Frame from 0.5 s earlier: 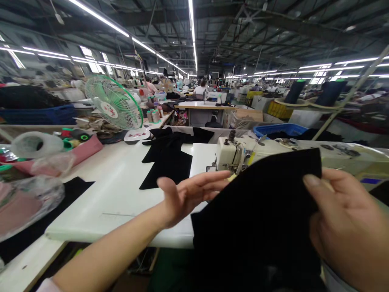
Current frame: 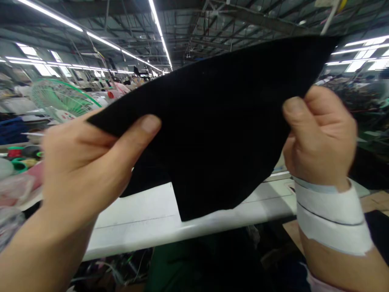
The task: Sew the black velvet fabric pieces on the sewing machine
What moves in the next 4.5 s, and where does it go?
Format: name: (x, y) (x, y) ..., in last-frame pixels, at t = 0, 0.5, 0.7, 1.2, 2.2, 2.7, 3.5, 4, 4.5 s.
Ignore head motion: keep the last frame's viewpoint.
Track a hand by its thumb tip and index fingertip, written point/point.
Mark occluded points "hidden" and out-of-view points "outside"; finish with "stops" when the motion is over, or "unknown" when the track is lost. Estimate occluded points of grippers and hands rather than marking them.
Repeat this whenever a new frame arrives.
black velvet fabric piece: (219, 130) (205, 224) (197, 210) (192, 204) (193, 208) (195, 210) (203, 202) (191, 199) (187, 218)
right hand: (287, 104)/(278, 94) (239, 225)/(237, 230) (220, 193)/(219, 197) (210, 184)/(211, 180) (234, 192)/(235, 189) (234, 194)/(238, 191) (234, 185)/(234, 186) (227, 198)/(225, 195) (220, 229)/(215, 229)

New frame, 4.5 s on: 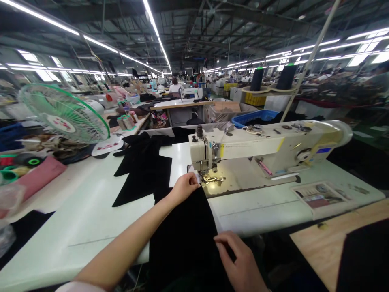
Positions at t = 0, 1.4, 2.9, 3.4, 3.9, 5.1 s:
black velvet fabric piece: (182, 235) (180, 198) (170, 174) (148, 185) stops
black velvet fabric piece: (367, 258) (367, 258) (367, 258) (252, 227) (217, 233) (172, 213)
left hand: (199, 186)/(195, 185) (204, 232)/(218, 226) (188, 179)/(186, 170) (210, 258)/(214, 209) (180, 187)/(179, 190) (115, 144)/(108, 156)
right hand: (220, 245)/(215, 245) (216, 224)/(207, 222) unknown

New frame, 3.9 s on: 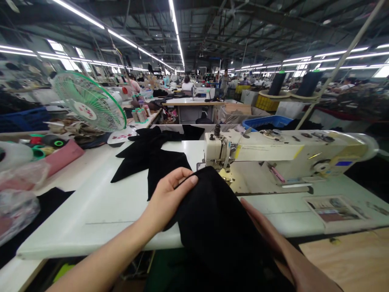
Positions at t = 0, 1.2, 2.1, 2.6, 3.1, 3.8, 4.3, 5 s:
black velvet fabric piece: (222, 231) (188, 210) (162, 215) (183, 178) (204, 230) (203, 211) (212, 216) (216, 217)
left hand: (201, 180)/(197, 183) (154, 130)/(144, 141) (95, 276)/(137, 222) (135, 178)/(146, 170) (156, 259)/(156, 259) (184, 187)/(187, 187) (181, 199)/(183, 198) (179, 197)/(181, 195)
right hand: (243, 262)/(240, 203) (280, 173)/(261, 179) (177, 246)/(163, 239) (212, 183)/(206, 179) (244, 252)/(241, 263) (224, 192)/(225, 193) (243, 202)/(241, 197) (251, 201)/(251, 196)

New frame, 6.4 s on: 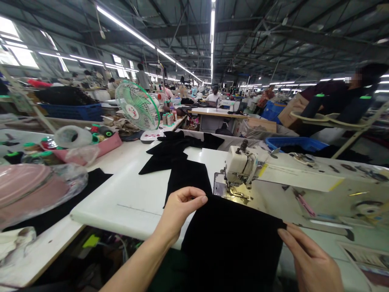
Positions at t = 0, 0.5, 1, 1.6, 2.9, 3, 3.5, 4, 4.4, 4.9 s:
black velvet fabric piece: (234, 243) (231, 242) (232, 240) (235, 241) (208, 237) (208, 237) (206, 216) (210, 218) (210, 195) (211, 175)
left hand: (208, 199)/(204, 198) (208, 196)/(202, 196) (204, 193)/(189, 195) (206, 194)/(188, 198) (227, 193)/(223, 191) (227, 192)/(224, 191) (228, 186)/(224, 182) (223, 185)/(225, 184) (227, 231)/(236, 226) (227, 199)/(231, 198)
right hand: (280, 233)/(279, 230) (278, 234)/(277, 229) (280, 223)/(276, 221) (279, 221)/(277, 226) (251, 267)/(240, 257) (250, 265)/(240, 258) (243, 249)/(235, 246) (242, 244)/(237, 246) (240, 228)/(231, 222) (236, 202)/(230, 196)

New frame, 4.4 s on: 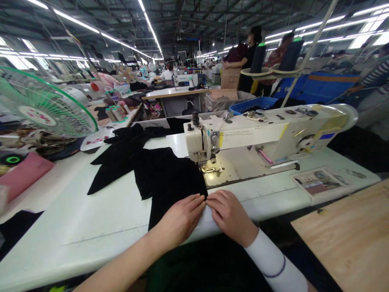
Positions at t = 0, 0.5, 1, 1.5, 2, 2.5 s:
black velvet fabric piece: (152, 166) (152, 166) (152, 166) (152, 166) (152, 166) (140, 191)
black velvet fabric piece: (176, 188) (174, 166) (171, 162) (163, 186) (172, 212) (186, 203)
left hand: (201, 216)/(209, 207) (197, 184)/(202, 180) (193, 173)/(194, 164) (185, 201)/(191, 196) (177, 200)/(183, 189) (156, 183)/(156, 185)
right hand: (213, 207)/(204, 205) (207, 182)/(200, 179) (211, 192)/(205, 185) (206, 196)/(200, 187) (207, 211)/(199, 211) (182, 263)/(167, 248)

